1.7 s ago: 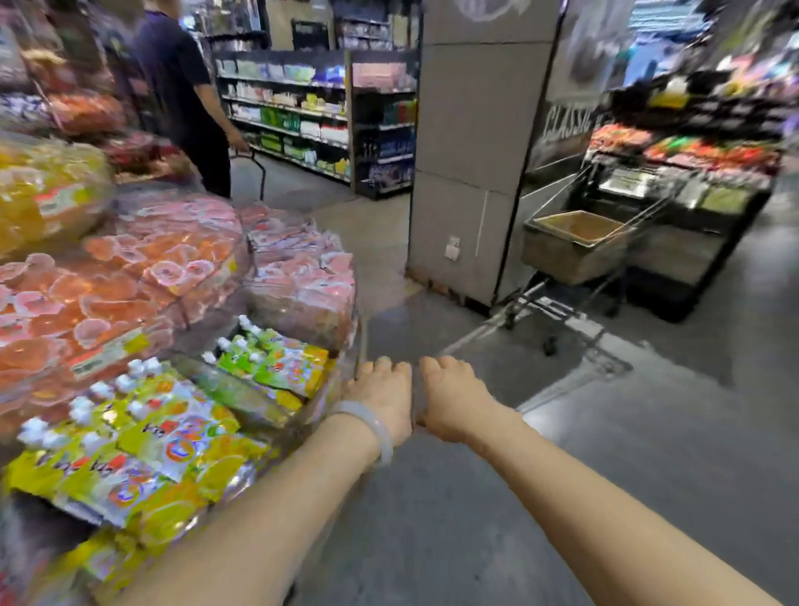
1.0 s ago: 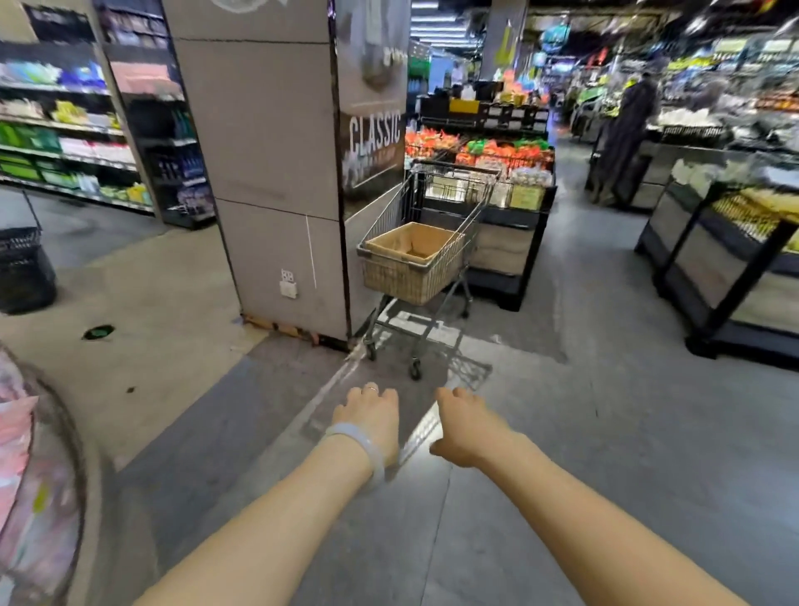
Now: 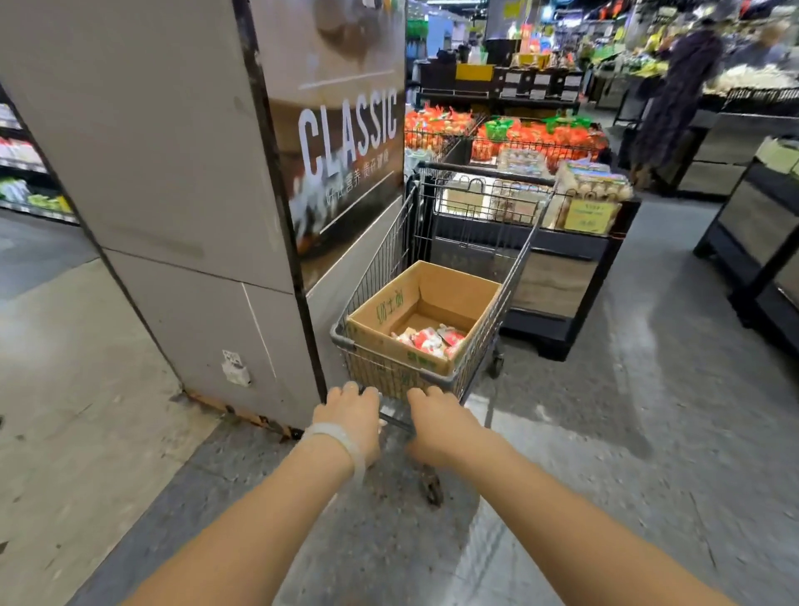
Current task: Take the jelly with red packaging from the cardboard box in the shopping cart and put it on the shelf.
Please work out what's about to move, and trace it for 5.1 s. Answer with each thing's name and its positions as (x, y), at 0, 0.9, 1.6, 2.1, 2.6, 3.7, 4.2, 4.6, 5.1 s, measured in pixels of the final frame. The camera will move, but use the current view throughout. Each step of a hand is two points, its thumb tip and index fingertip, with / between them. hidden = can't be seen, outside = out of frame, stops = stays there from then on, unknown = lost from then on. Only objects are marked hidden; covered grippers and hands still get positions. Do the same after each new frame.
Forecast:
red and white jelly pouch: hidden (408, 291) (406, 341) (403, 344) (414, 291) (180, 408) hidden hidden hidden
red and white jelly pouch: hidden (424, 297) (428, 349) (427, 348) (437, 297) (228, 382) hidden hidden hidden
left hand: (378, 433)/(371, 398) (399, 296)/(400, 287) (410, 340)/(400, 347) (410, 349)/(401, 351) (420, 301)/(422, 297) (212, 426)/(205, 405) unknown
right hand: (410, 439)/(413, 405) (426, 302)/(431, 295) (422, 344)/(427, 353) (417, 348)/(424, 350) (432, 305)/(435, 302) (235, 404)/(222, 391) unknown

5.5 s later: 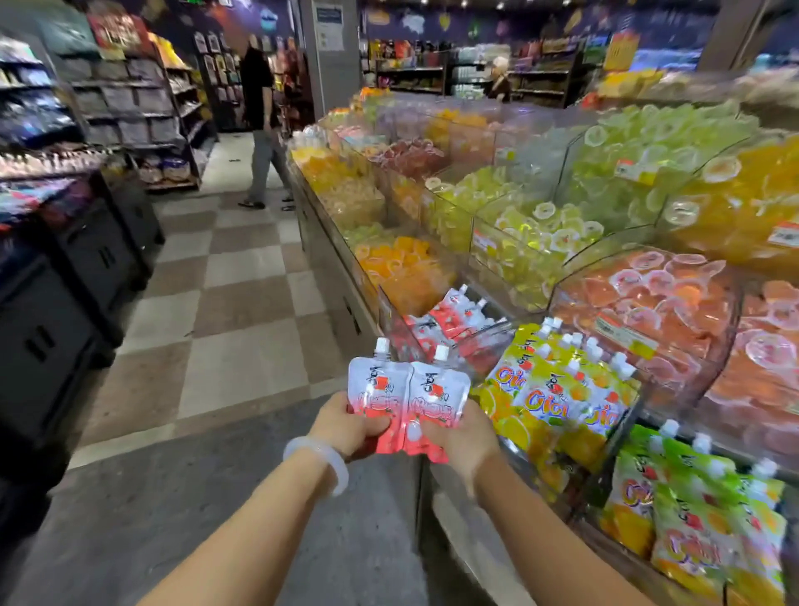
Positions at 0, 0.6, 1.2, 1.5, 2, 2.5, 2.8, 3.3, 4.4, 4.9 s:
red and white jelly pouch: (378, 400) (408, 257) (437, 281) (435, 290) (430, 273) (420, 265) hidden hidden hidden hidden
red and white jelly pouch: (436, 407) (444, 271) (461, 313) (456, 316) (450, 317) hidden hidden hidden hidden hidden
left hand: (397, 429)/(392, 409) (415, 282)/(414, 268) (434, 300)/(437, 299) (431, 310)/(430, 308) (435, 302)/(450, 292) (507, 314)/(545, 300) (576, 513)/(632, 504) unknown
right hand: (412, 431)/(415, 415) (431, 281)/(437, 271) (443, 315)/(456, 320) (442, 329)/(449, 321) (450, 316)/(466, 321) (523, 317)/(560, 299) (582, 561)/(651, 576) unknown

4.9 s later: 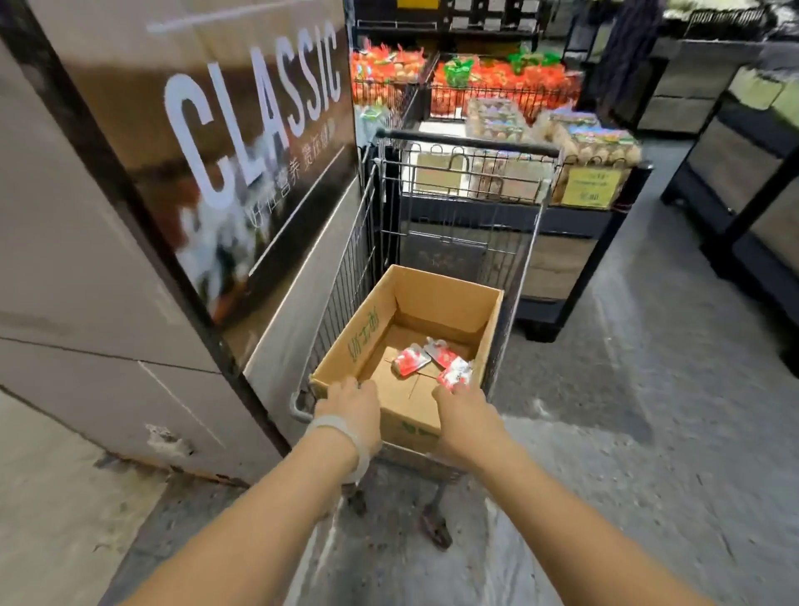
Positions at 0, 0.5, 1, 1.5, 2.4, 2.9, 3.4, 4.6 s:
red and white jelly pouch: (411, 360) (411, 360) (411, 360) (409, 368) (359, 321) (186, 527) hidden hidden
red and white jelly pouch: (458, 377) (458, 377) (458, 377) (436, 388) (397, 317) (245, 474) hidden hidden
left hand: (369, 432)/(368, 395) (387, 359)/(387, 340) (405, 366)/(396, 349) (411, 374)/(405, 377) (368, 327)/(366, 311) (223, 543)/(200, 525) unknown
right hand: (442, 434)/(438, 401) (422, 367)/(429, 350) (448, 376)/(471, 386) (425, 386)/(432, 398) (393, 330)/(396, 313) (248, 491)/(239, 459) unknown

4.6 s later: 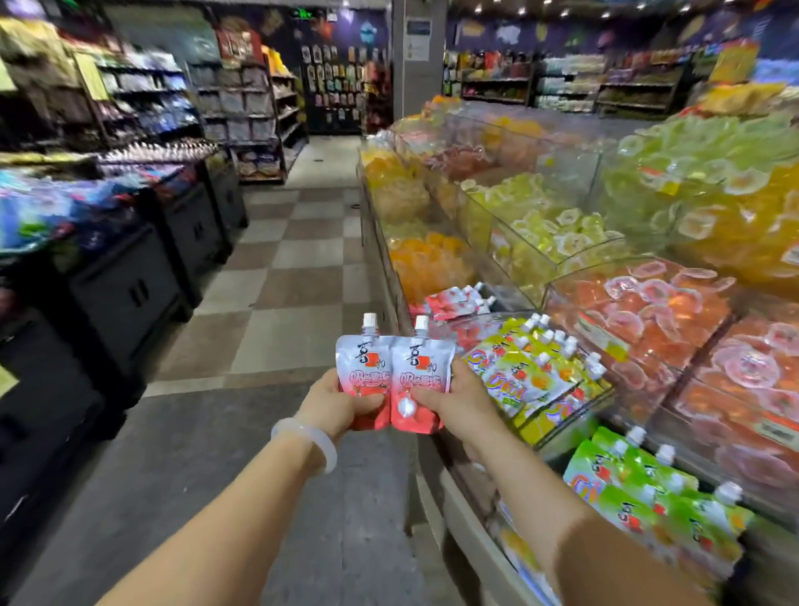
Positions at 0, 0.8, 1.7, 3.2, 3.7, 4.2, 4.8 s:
red and white jelly pouch: (365, 379) (410, 259) (469, 317) hidden hidden hidden hidden
red and white jelly pouch: (419, 381) (441, 275) (480, 336) hidden hidden hidden hidden
left hand: (379, 403)/(382, 381) (415, 279)/(419, 266) (462, 326)/(475, 318) (464, 302)/(497, 292) (371, 533)/(446, 556) unknown
right hand: (412, 393)/(420, 367) (430, 277)/(447, 272) (473, 334)/(493, 344) (463, 306)/(496, 301) outside unknown

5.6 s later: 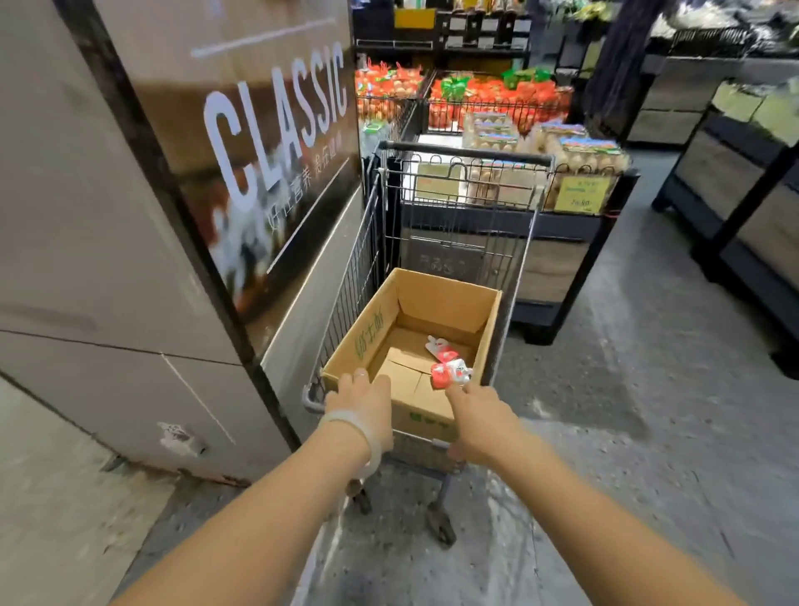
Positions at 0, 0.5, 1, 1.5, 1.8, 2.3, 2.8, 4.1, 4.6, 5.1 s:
red and white jelly pouch: (442, 351) (442, 351) (442, 351) (435, 349) (405, 362) (397, 297) (374, 293) hidden hidden hidden
red and white jelly pouch: (451, 374) (451, 374) (451, 374) (450, 373) (436, 370) (429, 305) (413, 288) hidden hidden hidden
left hand: (390, 434)/(381, 390) (399, 335)/(398, 319) (422, 350)/(414, 353) (442, 352)/(435, 356) (414, 363)/(411, 362) (407, 307)/(407, 299) (398, 305)/(385, 290) unknown
right hand: (452, 434)/(446, 392) (441, 340)/(438, 326) (431, 377)/(440, 380) (433, 369)/(442, 387) (421, 372)/(430, 377) (419, 315)/(425, 311) (407, 309)/(411, 289) unknown

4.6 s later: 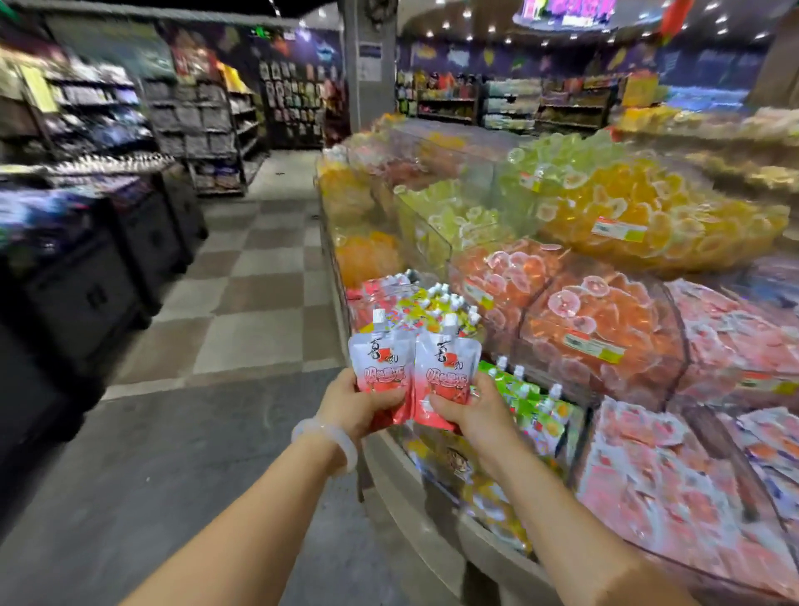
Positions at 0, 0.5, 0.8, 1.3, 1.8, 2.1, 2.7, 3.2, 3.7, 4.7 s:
red and white jelly pouch: (382, 374) (278, 286) (311, 251) (363, 235) (361, 283) (362, 290) (359, 287) (353, 278) hidden hidden
red and white jelly pouch: (443, 377) (315, 289) (339, 255) (383, 246) (368, 280) (369, 299) (366, 301) (357, 287) hidden hidden
left hand: (406, 399)/(405, 379) (293, 304)/(292, 295) (324, 270)/(323, 260) (370, 254)/(374, 249) (355, 290)/(368, 304) (359, 298)/(368, 298) (354, 296)/(382, 289) (374, 273)/(397, 268) (356, 304)/(389, 297) outside
right hand: (425, 404)/(445, 378) (309, 308)/(319, 295) (333, 272)/(343, 266) (374, 260)/(390, 260) (363, 299)/(362, 290) (364, 310)/(371, 313) (364, 309)/(388, 310) (375, 272)/(388, 276) (362, 313)/(383, 322) unknown

